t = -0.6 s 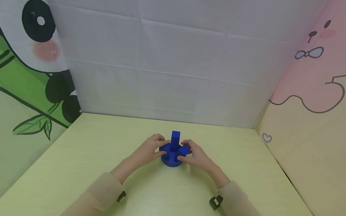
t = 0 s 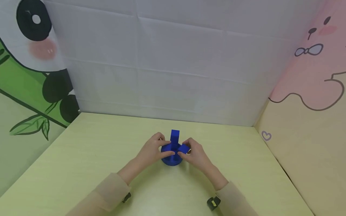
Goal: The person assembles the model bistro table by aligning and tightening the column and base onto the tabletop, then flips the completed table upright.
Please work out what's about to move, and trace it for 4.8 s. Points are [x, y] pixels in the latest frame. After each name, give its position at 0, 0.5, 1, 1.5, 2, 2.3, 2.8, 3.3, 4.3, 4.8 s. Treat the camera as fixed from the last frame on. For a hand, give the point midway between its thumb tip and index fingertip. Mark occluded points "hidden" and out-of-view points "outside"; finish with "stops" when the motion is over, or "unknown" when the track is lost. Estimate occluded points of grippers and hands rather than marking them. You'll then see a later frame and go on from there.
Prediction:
left hand: [167, 148] [166, 146] [160, 146] [160, 144] [159, 140] [157, 142] [160, 141] [162, 139] [162, 140] [164, 141]

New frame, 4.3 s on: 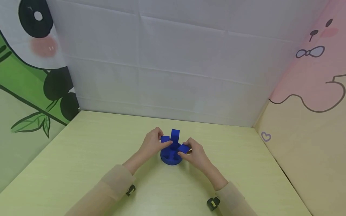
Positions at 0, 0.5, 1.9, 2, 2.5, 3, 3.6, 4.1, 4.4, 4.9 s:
left hand: [163, 139] [165, 140] [170, 144] [170, 144] [167, 145] [164, 147] [164, 145] [163, 146] [162, 145] [161, 144]

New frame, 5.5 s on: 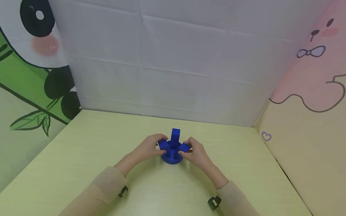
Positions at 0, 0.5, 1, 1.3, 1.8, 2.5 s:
blue round model tabletop with two legs: [172, 154] [173, 152] [176, 145] [176, 147] [178, 149] [174, 143]
blue model table leg: [164, 146] [166, 139] [168, 131] [170, 132] [165, 141] [163, 158]
left hand: [162, 145] [164, 138] [166, 129] [167, 129] [167, 144] [166, 143]
right hand: [177, 148] [180, 145] [176, 148] [175, 150] [182, 140] [178, 142]

